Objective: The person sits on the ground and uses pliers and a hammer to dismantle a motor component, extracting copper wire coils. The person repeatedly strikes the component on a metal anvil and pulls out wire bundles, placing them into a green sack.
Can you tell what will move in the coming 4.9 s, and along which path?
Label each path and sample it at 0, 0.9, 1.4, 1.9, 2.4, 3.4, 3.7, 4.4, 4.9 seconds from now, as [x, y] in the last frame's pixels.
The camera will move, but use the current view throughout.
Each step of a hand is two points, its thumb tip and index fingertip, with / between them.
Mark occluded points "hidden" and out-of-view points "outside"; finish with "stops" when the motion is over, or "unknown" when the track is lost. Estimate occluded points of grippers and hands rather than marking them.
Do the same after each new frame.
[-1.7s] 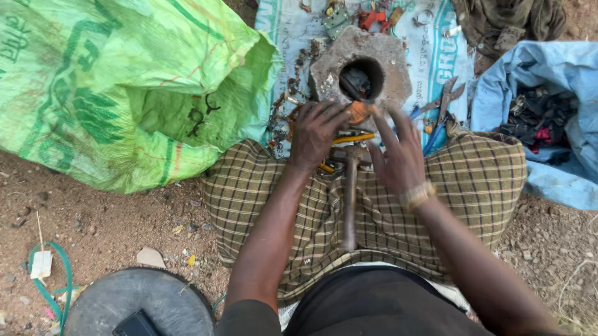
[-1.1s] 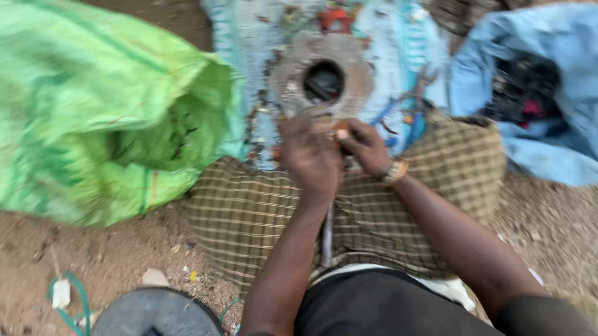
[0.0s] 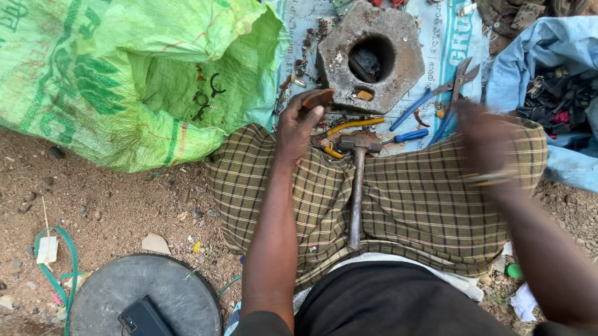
copper wire coil: [318, 98] [345, 118] [335, 119] [327, 127] [335, 127] [334, 131] [340, 127] [343, 138] [342, 136]
left hand: [326, 109]/[323, 93] [336, 115]/[336, 101] [338, 112]/[340, 109] [329, 108]/[329, 105] [336, 111]/[335, 108] [338, 114]/[336, 108] [340, 117]/[340, 111] [347, 127]/[343, 110] [345, 128]/[345, 115]
right hand: [468, 125]/[460, 115] [361, 125]/[365, 93] [354, 130]/[355, 124] [342, 145]/[341, 143] [342, 128]/[352, 120] [341, 130]/[349, 128] [351, 123]/[358, 123] [352, 134]/[354, 124] [352, 136]/[355, 128]

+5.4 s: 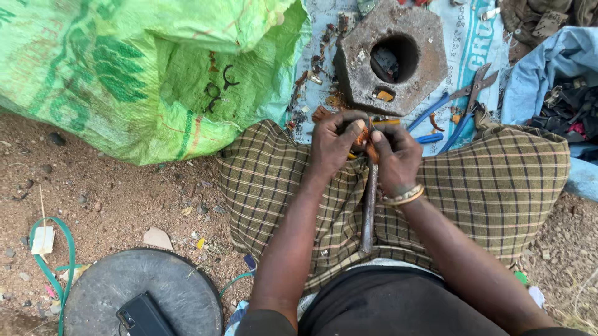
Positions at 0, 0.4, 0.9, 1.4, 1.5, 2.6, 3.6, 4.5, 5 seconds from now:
copper wire coil: [365, 142] [352, 150] [350, 139] [340, 136] [344, 132] [365, 143] [369, 137] [363, 137] [351, 134]
left hand: [362, 124]/[364, 117] [358, 124]/[361, 118] [350, 117]/[354, 113] [339, 109]/[341, 103] [340, 108]/[340, 96] [363, 123]/[364, 115] [367, 138]/[363, 109] [354, 120]/[355, 110] [347, 116]/[347, 112]
right hand: [373, 133]/[373, 129] [362, 149]/[370, 125] [359, 139]/[370, 140] [357, 138]/[358, 137] [362, 136]/[360, 136] [382, 127]/[383, 119] [400, 142]/[409, 114] [380, 135]/[384, 131] [363, 141]/[370, 137]

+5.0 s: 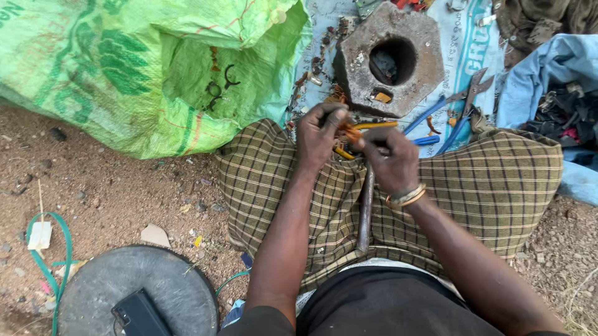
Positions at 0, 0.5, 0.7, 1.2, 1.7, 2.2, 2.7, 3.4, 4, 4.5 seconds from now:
copper wire coil: [349, 133] [347, 137] [343, 132] [359, 132] [362, 148] [363, 152] [359, 149] [366, 153] [367, 144] [379, 139]
small copper wire bundle: [325, 115] [325, 115] [325, 115] [325, 115] [325, 115] [325, 115] [325, 115] [325, 115] [325, 115] [339, 114]
left hand: [346, 115]/[346, 112] [350, 116]/[340, 101] [339, 111]/[330, 100] [364, 134]/[363, 111] [361, 133]/[365, 109] [364, 133]/[361, 123] [355, 126]/[352, 105] [368, 129]/[366, 120] [358, 133]/[359, 126] [362, 135]/[360, 114]
right hand: [361, 140]/[368, 136] [351, 134]/[360, 120] [351, 139]/[358, 131] [370, 129]/[374, 124] [367, 133]/[377, 127] [368, 137]/[389, 120] [367, 144]/[374, 130] [373, 137]/[368, 131] [553, 105]/[564, 97] [372, 147]/[377, 124]

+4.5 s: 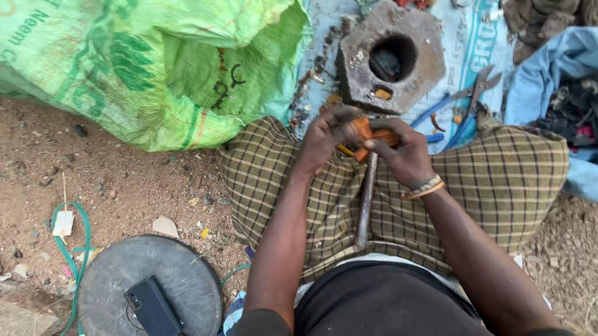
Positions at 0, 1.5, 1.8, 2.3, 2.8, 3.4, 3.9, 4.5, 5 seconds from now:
copper wire coil: [372, 136] [330, 167] [362, 151] [370, 173] [388, 143] hidden hidden hidden hidden
small copper wire bundle: [329, 112] [291, 78] [353, 146] hidden hidden hidden hidden hidden hidden
green woven sack: [157, 58] [157, 58] [157, 58] [157, 58] [157, 58] [87, 49] [132, 61] stops
left hand: [355, 132]/[353, 112] [267, 86]/[282, 81] [338, 142]/[334, 129] [393, 171]/[375, 147] [373, 133]/[364, 102] [176, 41]/[140, 20] [212, 55]/[192, 60] [172, 52]/[155, 52] [172, 47]/[156, 42]
right hand: [365, 144]/[369, 121] [386, 136]/[326, 140] [406, 125]/[347, 124] [394, 139]/[359, 144] [405, 120]/[382, 122] [381, 78]/[381, 56] [392, 108]/[387, 108] [388, 106]/[383, 106] [386, 106]/[382, 104]

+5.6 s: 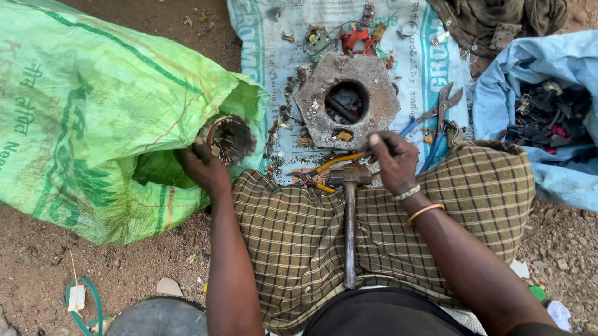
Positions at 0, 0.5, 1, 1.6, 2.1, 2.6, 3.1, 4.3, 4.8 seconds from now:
round motor component with copper windings: [229, 139] [239, 134] [234, 140] [233, 143] [201, 148] [207, 143] [227, 139] [254, 143] [317, 152]
green woven sack: [117, 126] [118, 141] [125, 148] [132, 134] stops
left hand: [201, 137]/[196, 134] [234, 131]/[203, 127] [234, 135]/[202, 129] [214, 142]/[204, 137] [183, 157]/[175, 155] [185, 150]/[180, 147] [207, 139]/[200, 135] [238, 141]/[231, 134] [289, 176]/[278, 149]
right hand: [374, 139]/[369, 139] [362, 133]/[366, 133] [290, 87]/[287, 86] [308, 164]/[314, 159] [267, 158]/[268, 138] [286, 158]/[290, 154] [442, 174]/[452, 157] [444, 175]/[444, 154] [348, 154]/[345, 135]

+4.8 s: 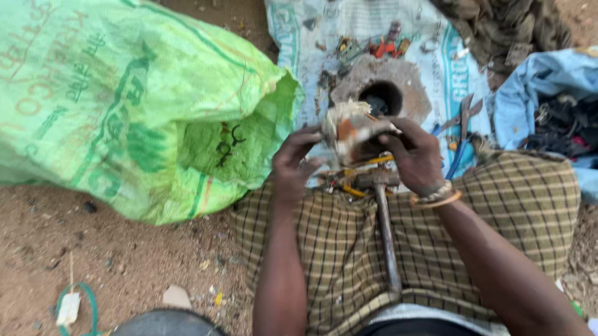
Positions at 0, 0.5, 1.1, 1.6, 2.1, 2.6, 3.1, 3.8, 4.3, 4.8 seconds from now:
metal hammer: [384, 220] [384, 220] [384, 220] [384, 220] [381, 205] [589, 83] [588, 70] [406, 208] [390, 208] [390, 208]
round motor component with copper windings: [357, 133] [353, 114] [340, 122] [350, 109] [380, 90] [379, 102] [377, 96] [378, 96] [374, 96] hidden
left hand: [331, 153]/[320, 127] [309, 116]/[320, 99] [297, 117]/[315, 112] [361, 133]/[334, 98] [375, 118]/[363, 73] [373, 123]/[358, 78] [370, 125]/[359, 78] [387, 109]/[393, 74] [375, 105]/[378, 87] [410, 62]/[416, 44]
right hand: [384, 140]/[382, 121] [380, 110]/[382, 104] [368, 110]/[364, 104] [415, 119]/[411, 119] [377, 206]/[382, 196] [550, 121]/[548, 104] [547, 60]/[537, 70] [396, 207]/[392, 203] [396, 154]/[402, 139] [369, 131]/[376, 120]

